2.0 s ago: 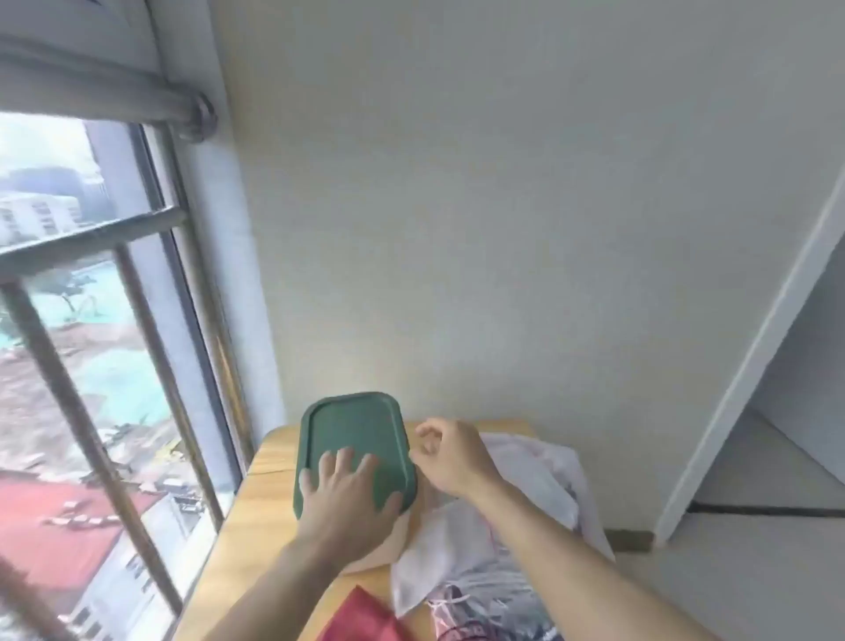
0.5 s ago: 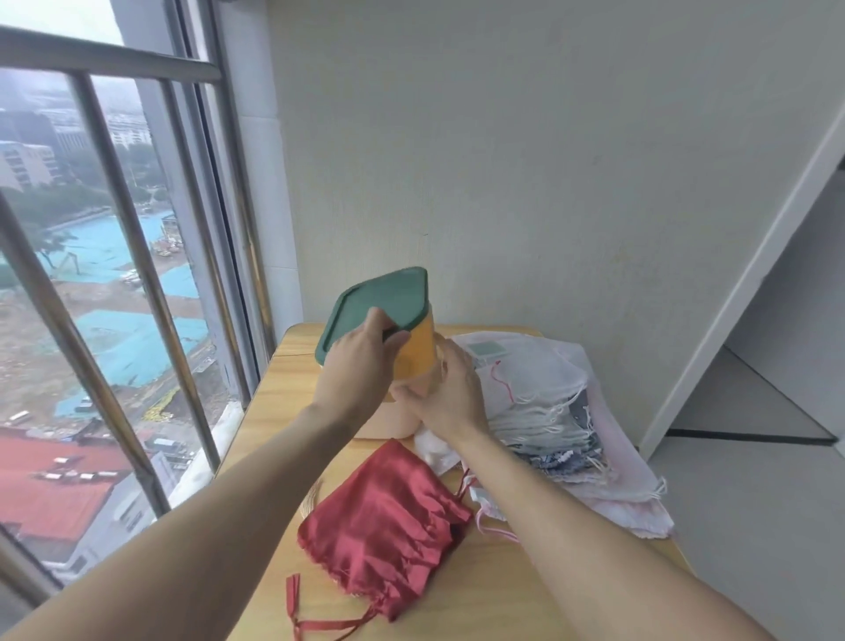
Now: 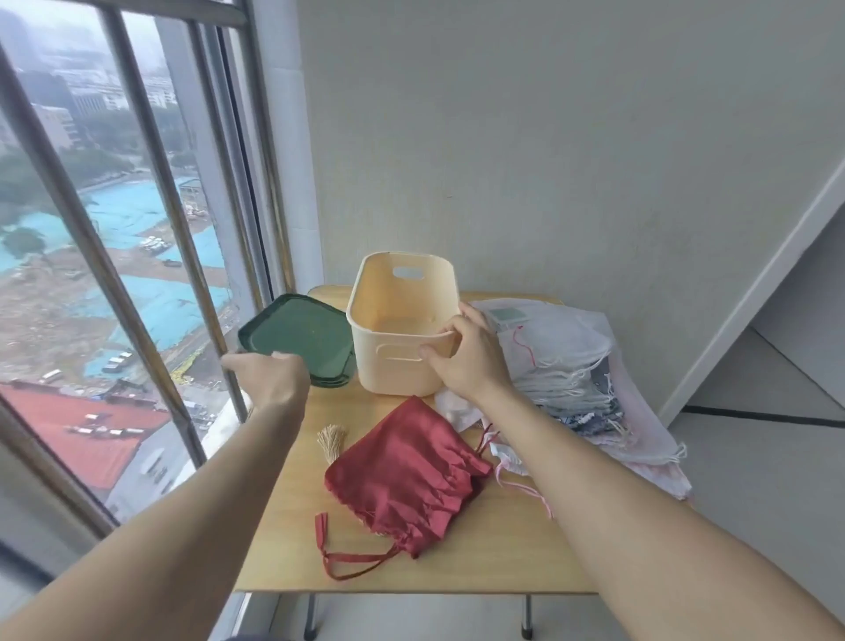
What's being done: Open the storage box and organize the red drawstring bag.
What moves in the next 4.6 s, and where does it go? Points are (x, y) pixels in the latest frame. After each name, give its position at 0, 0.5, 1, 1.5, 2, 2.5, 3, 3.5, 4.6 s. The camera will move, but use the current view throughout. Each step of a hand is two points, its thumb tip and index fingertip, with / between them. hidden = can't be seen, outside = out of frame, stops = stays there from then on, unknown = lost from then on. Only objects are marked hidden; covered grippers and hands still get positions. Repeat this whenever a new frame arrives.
green plastic lid: (298, 340) (306, 361) stops
red satin drawstring bag with tassels: (407, 473) (407, 473) (408, 451) (429, 465) (479, 478) (468, 474) (466, 465) (493, 464) (486, 491)
left hand: (275, 353)/(252, 351) (328, 400)/(330, 387) (438, 557)/(418, 516) (408, 454)/(414, 487) (468, 509)/(447, 507) (426, 436)/(414, 460) (413, 414)/(394, 431) (392, 393)/(393, 418) (389, 396)/(378, 432)
right hand: (422, 347)/(438, 340) (428, 352)/(447, 346) (475, 502)/(440, 485) (468, 508)/(482, 507) (522, 490)/(540, 490) (556, 455)/(556, 471) (582, 421)/(581, 450) (621, 409)/(639, 448) (628, 437)/(637, 455)

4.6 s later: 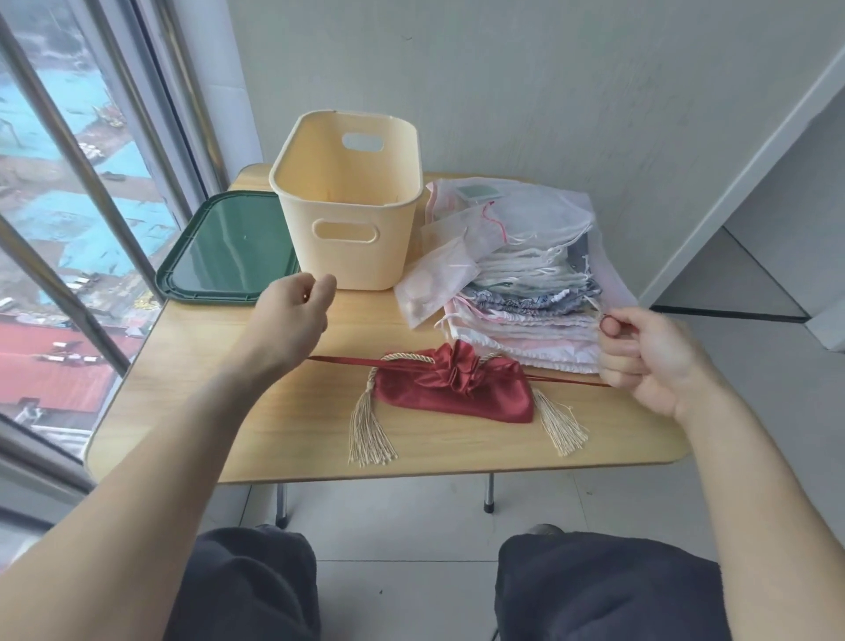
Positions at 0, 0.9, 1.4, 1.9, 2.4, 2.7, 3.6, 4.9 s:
red satin drawstring bag with tassels: (454, 386) (464, 383) (471, 382) (473, 413) (478, 421) (464, 429) (482, 424) (510, 481)
left hand: (331, 272)/(321, 315) (386, 296)/(389, 282) (440, 363)/(430, 355) (463, 368)/(434, 401) (462, 341)/(440, 379) (478, 335)/(475, 388) (455, 333)/(432, 353) (510, 374)/(494, 359)
right hand: (606, 314)/(615, 331) (506, 257)/(506, 226) (491, 385)/(495, 365) (496, 350)/(500, 348) (484, 331)/(498, 300) (445, 412)/(464, 386) (491, 332)/(492, 360) (502, 399)/(493, 396)

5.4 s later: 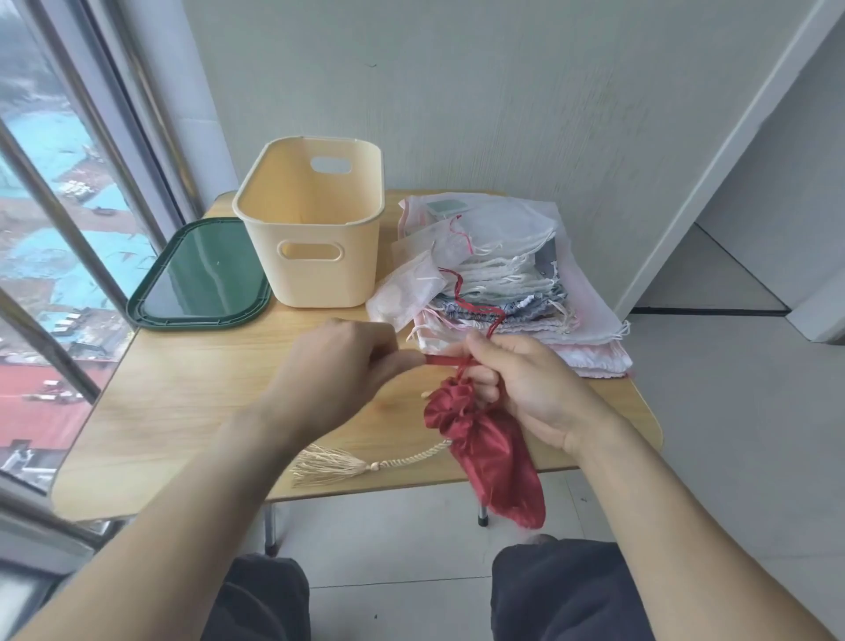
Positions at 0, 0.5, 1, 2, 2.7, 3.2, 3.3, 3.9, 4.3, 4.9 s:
red satin drawstring bag with tassels: (490, 449) (494, 455) (505, 447) (498, 435) (460, 399) (456, 400) (455, 400) (468, 388) (497, 408) (465, 378)
left hand: (426, 354)/(376, 372) (464, 356)/(452, 362) (466, 395)/(459, 400) (463, 381)/(475, 369) (438, 352)/(439, 373) (437, 348)/(422, 369) (438, 346)/(425, 371) (425, 340)/(415, 371) (480, 364)/(455, 386) (426, 365)/(407, 375)
right hand: (465, 334)/(441, 357) (451, 341)/(444, 378) (451, 342)/(435, 363) (464, 345)/(461, 382) (459, 365)/(464, 340) (436, 366)/(443, 358) (439, 361)/(443, 358) (502, 340)/(492, 348) (476, 326)/(505, 349) (482, 348)/(504, 354)

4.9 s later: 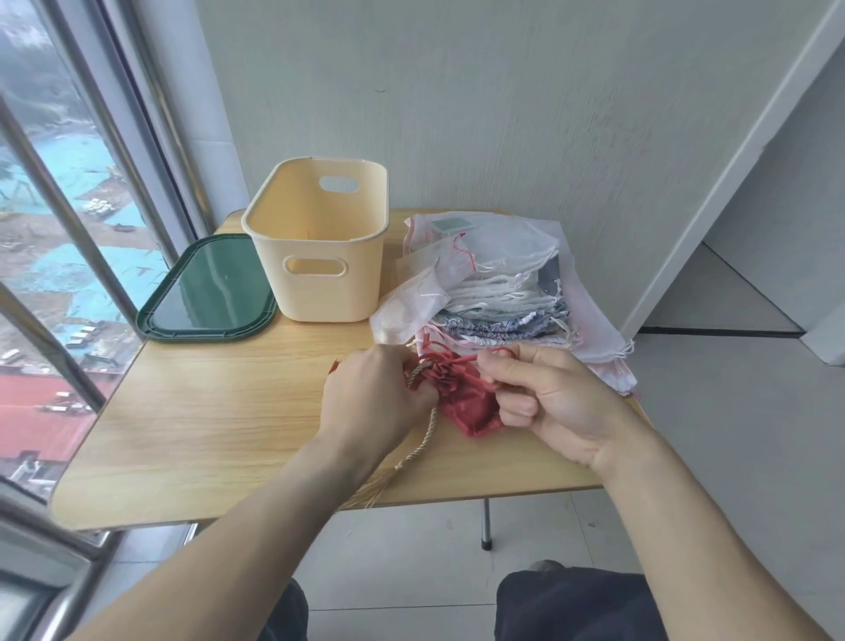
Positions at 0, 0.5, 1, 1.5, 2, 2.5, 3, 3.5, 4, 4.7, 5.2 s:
red satin drawstring bag with tassels: (465, 394) (447, 386) (456, 403) (488, 420) (486, 396) (465, 422) (487, 430) (486, 437) (464, 436) (487, 448) (481, 431)
left hand: (426, 380)/(406, 390) (412, 373)/(394, 380) (416, 359)/(421, 339) (433, 386)/(430, 406) (437, 365)/(425, 390) (419, 330)/(428, 392) (466, 376)/(451, 417) (456, 395)/(460, 426) (451, 384)/(447, 421) (462, 379)/(459, 393) (450, 368)/(433, 379)
right hand: (481, 364)/(503, 370) (528, 312)/(537, 346) (506, 359)/(511, 310) (474, 379)/(476, 381) (511, 355)/(513, 368) (466, 393)/(490, 413) (479, 375)/(485, 402) (475, 407)/(478, 395) (454, 409)/(462, 410) (466, 363)/(467, 376) (457, 391)/(462, 391)

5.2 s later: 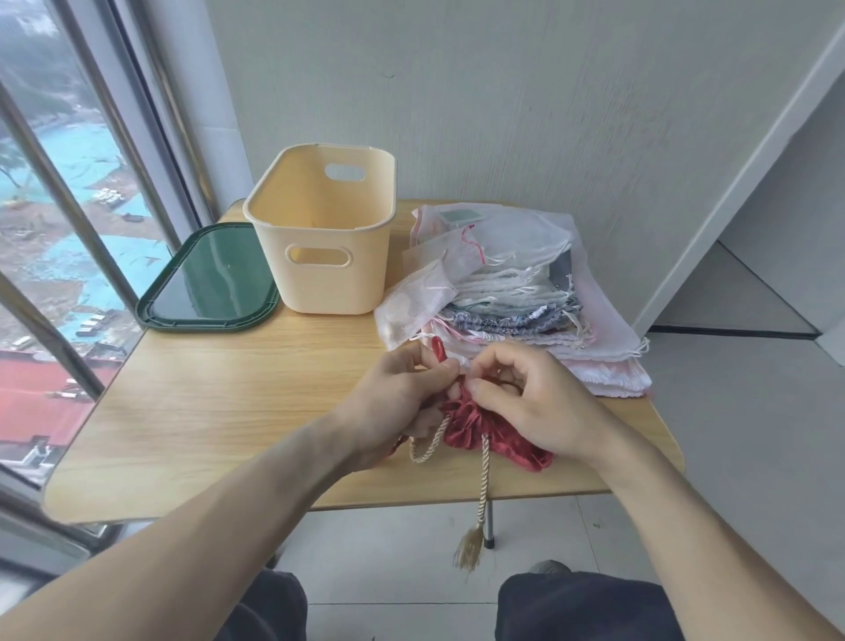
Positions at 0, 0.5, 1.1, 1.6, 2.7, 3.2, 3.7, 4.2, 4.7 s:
red satin drawstring bag with tassels: (488, 431) (491, 432) (472, 418) (465, 421) (444, 398) (467, 401) (462, 407) (462, 405) (462, 374)
left hand: (457, 365)/(438, 375) (471, 378)/(448, 380) (457, 351)/(436, 361) (447, 357)/(433, 366) (427, 337)/(404, 360) (436, 341)/(413, 365) (431, 346)/(412, 367) (422, 334)/(404, 350) (407, 293)/(404, 328)
right hand: (464, 388)/(469, 388) (464, 396)/(480, 400) (455, 368)/(466, 380) (453, 380)/(462, 385) (453, 375)/(456, 385) (480, 384)/(483, 385) (494, 407)/(475, 408) (514, 400)/(477, 362) (465, 392)/(479, 326)

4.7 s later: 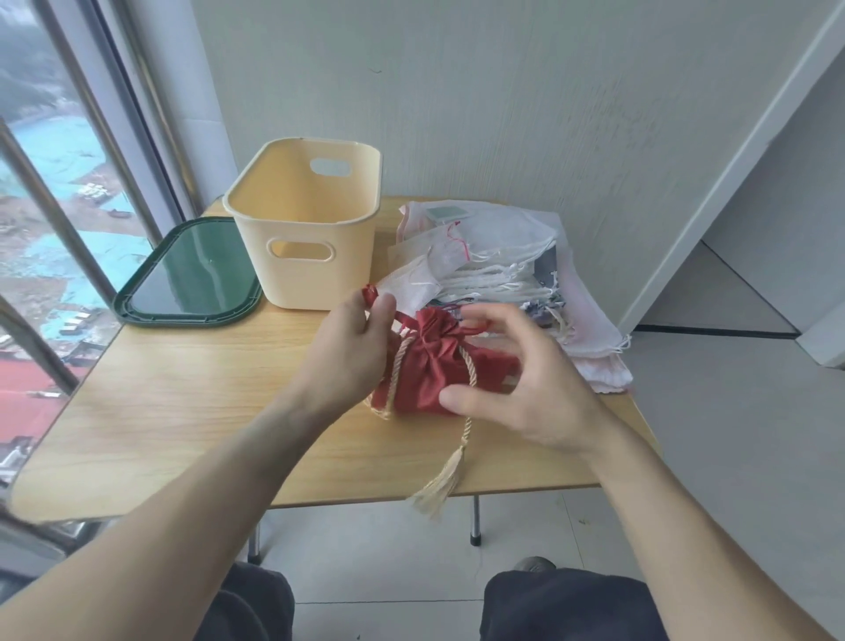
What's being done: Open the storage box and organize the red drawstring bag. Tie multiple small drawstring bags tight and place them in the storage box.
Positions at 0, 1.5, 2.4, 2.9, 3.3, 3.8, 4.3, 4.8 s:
red satin drawstring bag with tassels: (441, 367) (318, 234) stops
small sheer white drawstring pouch: (408, 284) (408, 284) (421, 291) (380, 347) (390, 377) (367, 399) (353, 374) (366, 352)
left hand: (389, 287)/(386, 322) (338, 234)/(343, 232) (427, 306)/(422, 294) (360, 311)/(376, 297) (429, 348)/(422, 308) (387, 347)/(387, 356) (359, 320)/(367, 320) (367, 317)/(369, 314)
right hand: (445, 386)/(461, 321) (469, 286)/(481, 271) (464, 300)/(463, 290) (424, 330)/(431, 302) (410, 320)/(411, 317) (462, 299)/(462, 301) (404, 378)/(404, 389) (373, 396)/(365, 399)

